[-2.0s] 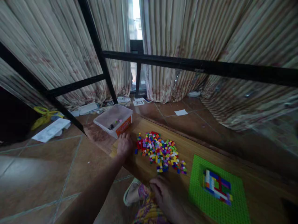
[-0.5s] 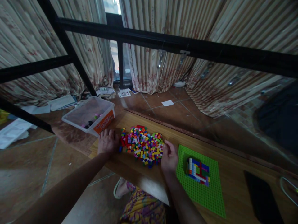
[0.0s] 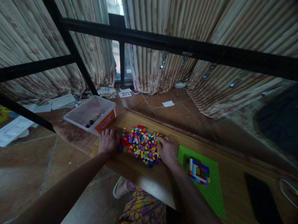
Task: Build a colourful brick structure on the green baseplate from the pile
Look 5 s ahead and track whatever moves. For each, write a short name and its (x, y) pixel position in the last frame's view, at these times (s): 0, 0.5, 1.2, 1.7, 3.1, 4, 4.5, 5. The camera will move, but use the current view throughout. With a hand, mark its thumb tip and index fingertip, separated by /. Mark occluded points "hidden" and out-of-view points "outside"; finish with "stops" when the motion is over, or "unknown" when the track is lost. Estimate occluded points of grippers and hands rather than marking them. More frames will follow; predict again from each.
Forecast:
lime green brick: (158, 142) (160, 144) (175, 189) hidden (158, 170) hidden hidden (172, 165)
long blue brick: (121, 149) (121, 149) (121, 149) (121, 149) (121, 149) (121, 149) (120, 148) (156, 168)
left hand: (118, 134)/(116, 131) (117, 134)/(115, 131) (158, 189)/(155, 180) (174, 207)/(168, 209) (137, 166)/(137, 167) (131, 165)/(131, 161) (119, 151)/(119, 150) (159, 194)/(156, 191)
right hand: (159, 144)/(156, 139) (160, 145)/(159, 142) (166, 189)/(164, 182) (175, 218)/(170, 209) (160, 170)/(156, 170) (151, 170)/(146, 167) (152, 169)/(148, 166) (159, 196)/(153, 190)

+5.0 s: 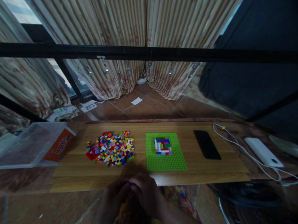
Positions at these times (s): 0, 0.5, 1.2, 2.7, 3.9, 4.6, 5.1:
long blue brick: (127, 165) (170, 164) (171, 152) (133, 168) (134, 165) stops
left hand: (131, 185)/(132, 184) (156, 173)/(156, 174) (165, 167)/(165, 159) (124, 176)/(127, 169) (125, 173)/(126, 169) (126, 168)/(126, 164) (127, 166)/(127, 163)
right hand: (132, 187)/(126, 185) (174, 167)/(170, 164) (176, 154)/(172, 153) (132, 159)/(130, 159) (142, 167)/(140, 169) (178, 154)/(175, 152) (172, 152)/(170, 151)

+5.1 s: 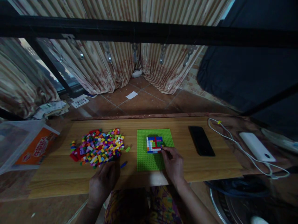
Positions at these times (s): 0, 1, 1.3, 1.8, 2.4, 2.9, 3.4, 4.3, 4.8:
right hand: (163, 151)/(162, 149) (163, 147)/(165, 146) (162, 147)/(164, 146) (172, 144)/(170, 146) (124, 161)/(120, 161) (124, 156)/(120, 156) (120, 154)/(116, 154) (148, 171)/(146, 172) (174, 159)/(171, 155)

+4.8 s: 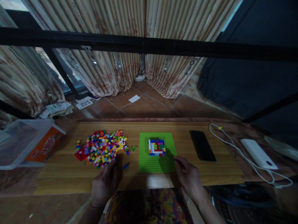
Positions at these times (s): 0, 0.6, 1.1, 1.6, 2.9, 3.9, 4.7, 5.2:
small lime green brick: (174, 157) (164, 150) stops
left hand: (115, 169)/(115, 162) (116, 169)/(115, 161) (116, 169)/(115, 162) (116, 169)/(115, 162) (116, 169)/(115, 162) (116, 172)/(116, 172) stops
right hand: (176, 162)/(173, 158) (168, 154)/(166, 153) (167, 154)/(165, 152) (168, 154)/(165, 152) (166, 149)/(166, 150) (128, 172)/(125, 174) (120, 152)/(118, 152) (117, 150)/(117, 151)

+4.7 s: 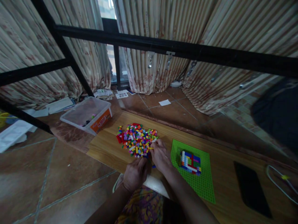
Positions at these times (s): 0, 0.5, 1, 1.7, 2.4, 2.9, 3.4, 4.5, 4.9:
long yellow brick: (151, 149) (152, 147) (153, 145) (195, 173) (191, 168) (192, 170) (166, 154) hidden hidden
left hand: (146, 166)/(146, 166) (146, 164)/(145, 164) (147, 164)/(145, 162) (147, 164)/(146, 162) (146, 163)/(146, 161) (147, 163)/(146, 161) (145, 164)/(146, 163) (125, 139)/(123, 132) (125, 140)/(125, 133)
right hand: (152, 149)/(150, 148) (151, 145)/(150, 146) (155, 147)/(150, 144) (198, 176)/(193, 173) (194, 171)/(190, 169) (195, 175)/(191, 170) (169, 157)/(164, 154) (133, 145)/(131, 141) (145, 150)/(142, 149)

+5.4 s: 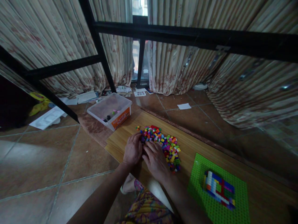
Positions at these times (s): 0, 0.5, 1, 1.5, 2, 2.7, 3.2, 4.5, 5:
small stack of white, green and pink bricks: hidden hidden hidden hidden hidden (158, 142) (158, 152) (161, 157) (163, 157)
left hand: (140, 142)/(143, 135) (143, 141)/(144, 136) (141, 141)/(144, 136) (141, 141)/(144, 136) (141, 141)/(144, 137) (141, 144)/(140, 136) (159, 151)/(159, 156) (167, 159)/(161, 158) (167, 158)/(164, 158)
right hand: (145, 154)/(141, 148) (162, 158)/(159, 153) (152, 155)/(148, 152) (157, 144)/(155, 141) (157, 144)/(154, 139) (159, 144)/(155, 136) (166, 152)/(166, 145) (164, 158)/(162, 159) (168, 155)/(167, 156)

